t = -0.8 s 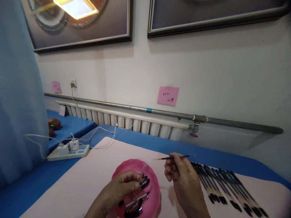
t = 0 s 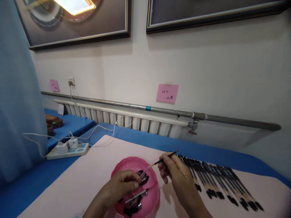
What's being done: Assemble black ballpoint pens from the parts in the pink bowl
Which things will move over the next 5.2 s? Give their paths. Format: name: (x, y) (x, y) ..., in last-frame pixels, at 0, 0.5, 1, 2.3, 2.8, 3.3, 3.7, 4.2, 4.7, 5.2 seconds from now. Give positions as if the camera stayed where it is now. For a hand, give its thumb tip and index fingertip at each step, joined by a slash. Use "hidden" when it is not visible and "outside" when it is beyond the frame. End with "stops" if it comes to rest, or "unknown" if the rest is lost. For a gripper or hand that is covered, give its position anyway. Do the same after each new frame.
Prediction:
clear pen barrel: (138, 181) (138, 184) (125, 164) (126, 165) (126, 165) (127, 165) (129, 167) (143, 180) (142, 179) (145, 180)
black ink refill: (163, 160) (151, 167) hidden hidden hidden hidden hidden hidden hidden hidden
black rubber pen grip: hidden hidden hidden (130, 202) (130, 202) (133, 202) (146, 165) (153, 157) (150, 159) (152, 159)
left hand: (141, 184)/(141, 182) (142, 183)/(143, 183) (128, 162)/(128, 161) (128, 164)/(128, 162) (128, 163)/(128, 162) (129, 163)/(129, 163) (132, 166)/(132, 165) (145, 181)/(143, 182) (146, 182)/(143, 182) (146, 181)/(147, 180)
right hand: (163, 154)/(160, 160) (150, 164)/(148, 166) (150, 173)/(148, 178) (141, 193)/(139, 196) (141, 188)/(139, 191) (136, 202)/(130, 203) (146, 163)/(143, 158) (155, 155)/(155, 152) (151, 158)/(151, 154) (150, 161)/(151, 161)

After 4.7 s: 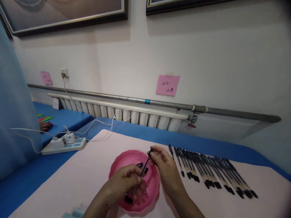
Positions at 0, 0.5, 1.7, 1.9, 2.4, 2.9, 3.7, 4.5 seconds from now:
clear pen barrel: (142, 173) (144, 174) (128, 160) (126, 161) (121, 161) (128, 168) (132, 172) (132, 174)
black rubber pen grip: (150, 153) (152, 153) (132, 148) (130, 149) (126, 150) (136, 160) (139, 166) (140, 168)
silver pen tip cone: hidden hidden hidden hidden (141, 170) (152, 157) (145, 163) (144, 166)
left hand: (146, 176)/(143, 175) (146, 174)/(146, 173) (128, 161)/(131, 157) (128, 153)/(132, 156) (126, 153)/(128, 155) (135, 159)/(135, 167) (139, 165)/(139, 174) (139, 168)/(137, 178)
right hand: (151, 151)/(151, 148) (150, 155)/(151, 154) (150, 166)/(148, 171) (148, 180)/(147, 188) (145, 172)/(142, 176) (152, 154)/(153, 155) (147, 162)/(144, 161) (146, 165)/(145, 164)

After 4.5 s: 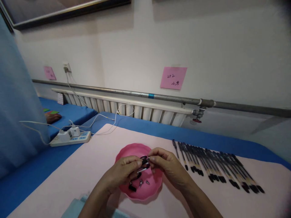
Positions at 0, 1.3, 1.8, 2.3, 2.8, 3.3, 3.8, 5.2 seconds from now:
clear pen barrel: (137, 166) (137, 167) (138, 167) (139, 166) (138, 165) (135, 164) (122, 155) (131, 166)
black rubber pen grip: (144, 161) (144, 159) (146, 158) (146, 158) (144, 157) (142, 157) (128, 145) (139, 160)
silver pen tip cone: (148, 159) (149, 154) (150, 153) (149, 154) (147, 153) (146, 153) (131, 141) (144, 157)
clear and black pen cap: (136, 176) (136, 176) (136, 176) (136, 176) (136, 176) (136, 176) (137, 179) (151, 155)
left hand: (144, 160)/(141, 170) (143, 155)/(145, 166) (143, 155)/(144, 165) (144, 154)/(141, 165) (143, 154)/(141, 164) (141, 155)/(140, 165) (127, 145)/(128, 152) (137, 159)/(134, 169)
right hand: (150, 158)/(149, 157) (147, 154)/(147, 155) (147, 154)/(145, 151) (148, 151)/(147, 154) (147, 154)/(145, 155) (146, 152)/(144, 155) (141, 181)/(134, 181) (153, 153)/(151, 152)

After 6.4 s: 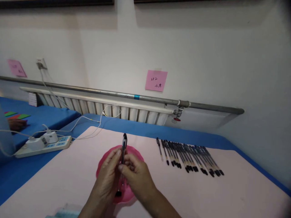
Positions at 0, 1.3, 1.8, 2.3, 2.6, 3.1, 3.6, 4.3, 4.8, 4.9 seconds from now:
bunch of black ballpoint pens: hidden (121, 168) (110, 158) (111, 159) (118, 161) (124, 170) (126, 172) (121, 165) (124, 161) (123, 162)
handful of pen caps: hidden hidden hidden hidden hidden hidden hidden (149, 156) (144, 155) (142, 156)
left hand: (123, 150)/(123, 149) (119, 173)/(117, 175) (113, 159)/(112, 162) (117, 161)/(114, 159) (122, 166)/(120, 162) (129, 170)/(129, 173) (132, 168)/(129, 176) (126, 163)/(121, 171) (128, 161)/(125, 170) (128, 161)/(126, 170)
right hand: (121, 165)/(120, 161) (147, 156)/(145, 160) (141, 152)/(139, 152) (140, 160)/(136, 157) (137, 146)/(138, 155) (132, 150)/(132, 155) (135, 148)/(136, 157) (143, 145)/(142, 150) (134, 149)/(136, 157) (134, 149)/(137, 157)

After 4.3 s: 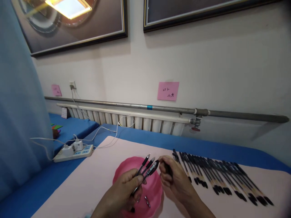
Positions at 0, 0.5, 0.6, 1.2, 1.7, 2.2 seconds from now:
bunch of black ballpoint pens: (142, 175) (144, 171) (143, 173) (165, 201) outside outside
handful of pen caps: (167, 169) (162, 167) (161, 169) (195, 207) outside outside
left hand: (145, 174)/(140, 183) (147, 172)/(144, 182) (147, 173)/(145, 183) (173, 211)/(163, 216) unknown
right hand: (161, 157)/(160, 162) (152, 161)/(154, 169) (152, 161)/(154, 169) (177, 202)/(180, 208) outside unknown

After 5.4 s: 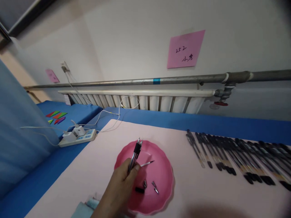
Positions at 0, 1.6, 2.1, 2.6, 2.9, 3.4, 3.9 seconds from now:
bunch of black ballpoint pens: (133, 160) (144, 168) (143, 168) (138, 166) (136, 165) (126, 161) (127, 153)
handful of pen caps: hidden hidden hidden outside outside outside (218, 211)
left hand: (141, 164)/(140, 172) (151, 172)/(155, 167) (149, 184)/(157, 170) (138, 162)/(150, 167) (142, 168)/(146, 165) (137, 164)/(139, 156) (131, 151)/(138, 151)

